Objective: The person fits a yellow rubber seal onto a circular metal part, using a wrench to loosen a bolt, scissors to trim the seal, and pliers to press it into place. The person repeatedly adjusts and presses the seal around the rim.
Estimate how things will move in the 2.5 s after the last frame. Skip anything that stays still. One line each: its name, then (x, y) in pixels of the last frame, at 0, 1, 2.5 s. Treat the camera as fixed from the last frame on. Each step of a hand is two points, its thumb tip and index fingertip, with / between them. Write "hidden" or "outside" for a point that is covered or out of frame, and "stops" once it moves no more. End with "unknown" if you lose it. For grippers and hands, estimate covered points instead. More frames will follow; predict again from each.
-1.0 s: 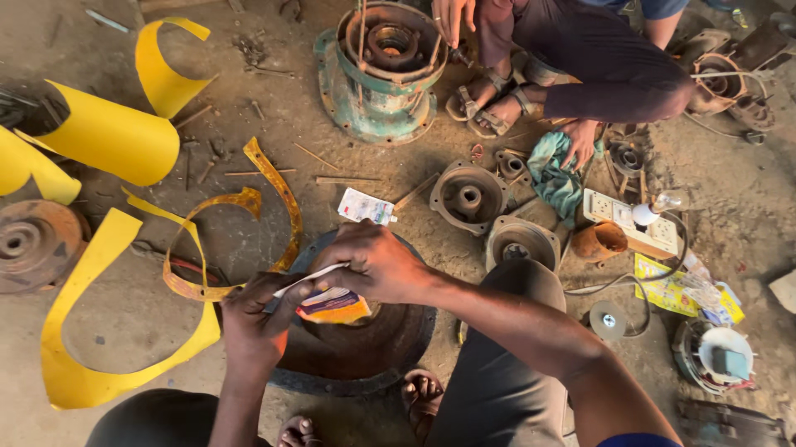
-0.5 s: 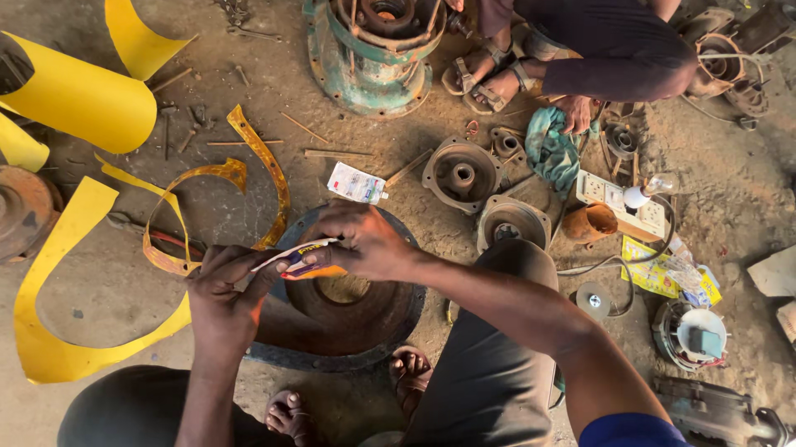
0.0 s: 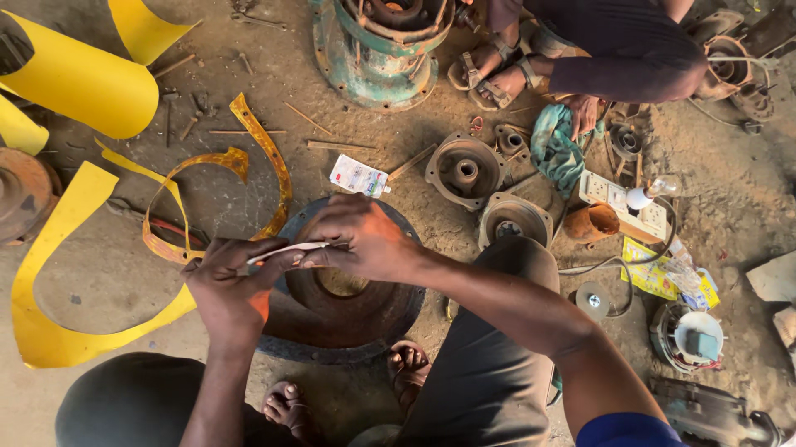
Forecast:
orange, purple and white plastic pouch: (296, 252) (313, 264) (314, 254)
right hand: (308, 265)/(310, 245) (322, 240)/(339, 227) (317, 253)/(334, 242)

